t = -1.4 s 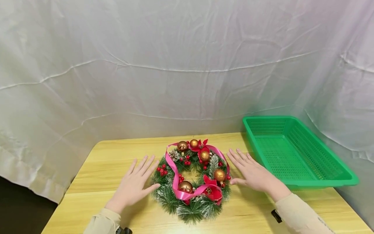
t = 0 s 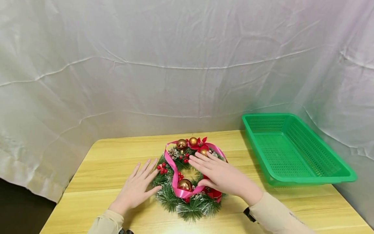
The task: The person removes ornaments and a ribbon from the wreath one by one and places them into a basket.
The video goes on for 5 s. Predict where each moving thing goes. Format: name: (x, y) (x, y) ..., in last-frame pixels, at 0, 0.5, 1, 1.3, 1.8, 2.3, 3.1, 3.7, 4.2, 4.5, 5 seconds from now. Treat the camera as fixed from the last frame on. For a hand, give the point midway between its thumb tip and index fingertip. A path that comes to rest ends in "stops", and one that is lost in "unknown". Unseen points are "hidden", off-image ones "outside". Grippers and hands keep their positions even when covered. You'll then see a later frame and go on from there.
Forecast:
shiny bronze ball ornament: (185, 186) (185, 186) (184, 188) (184, 188) (185, 187) (187, 179) (204, 165) (237, 157) (258, 156) (269, 156) (279, 156)
right hand: (194, 173) (185, 183) (183, 186) (182, 187) (183, 187) (185, 180) (203, 166) (235, 157) (256, 156) (266, 156) (277, 156)

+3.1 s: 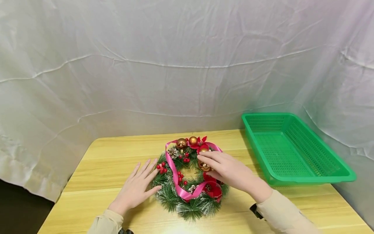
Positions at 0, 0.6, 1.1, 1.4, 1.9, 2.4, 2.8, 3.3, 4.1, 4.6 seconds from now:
shiny bronze ball ornament: (205, 164) (238, 157) (259, 156) (269, 156) (279, 156) (280, 161) (280, 162) (279, 174) stops
right hand: (203, 166) (236, 156) (257, 156) (267, 156) (278, 156) (277, 161) (278, 162) (278, 160) (228, 167) (217, 171)

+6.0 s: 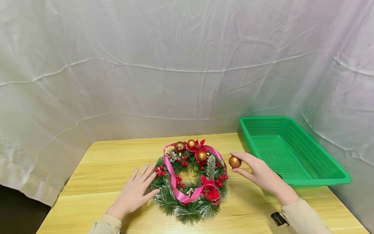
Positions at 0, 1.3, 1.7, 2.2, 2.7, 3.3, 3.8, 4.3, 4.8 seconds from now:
glittery gold ball ornament: (235, 162) (279, 156) (285, 156) (294, 157) (297, 162) (276, 154) stops
right hand: (234, 162) (276, 157) (282, 156) (291, 158) (293, 163) (287, 154) (251, 141) (210, 150) (199, 153)

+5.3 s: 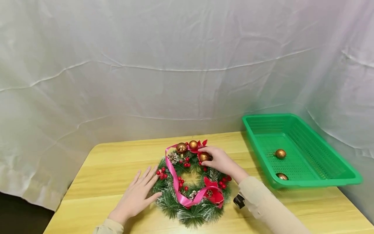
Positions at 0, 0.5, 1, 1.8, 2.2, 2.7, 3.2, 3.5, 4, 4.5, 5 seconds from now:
glittery gold ball ornament: (204, 157) (204, 157) (202, 155) (217, 151) (220, 151) (220, 145) (226, 143) (235, 144) (249, 143) (267, 144) (279, 145)
right hand: (200, 157) (201, 157) (200, 154) (215, 151) (219, 150) (219, 145) (225, 143) (234, 143) (249, 143) (266, 143) (279, 145)

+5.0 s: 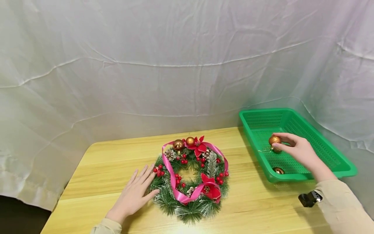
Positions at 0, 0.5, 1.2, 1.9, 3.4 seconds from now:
glittery gold ball ornament: (275, 140) (287, 146) (291, 152) (288, 170) (288, 170)
right hand: (275, 140) (288, 144) (291, 151) (288, 148) (213, 127)

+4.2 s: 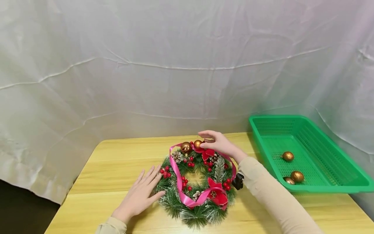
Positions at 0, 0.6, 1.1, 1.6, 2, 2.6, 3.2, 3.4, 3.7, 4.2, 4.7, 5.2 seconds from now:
matte gold ball ornament: (198, 144) (198, 144) (199, 145) (200, 142) (202, 140) (219, 144) (245, 151) (256, 150) (270, 146) (287, 151) (288, 155) (287, 158)
right hand: (200, 139) (197, 144) (197, 145) (198, 142) (201, 141) (219, 144) (247, 149) (257, 149) (271, 146) (287, 150) (289, 154) (289, 157)

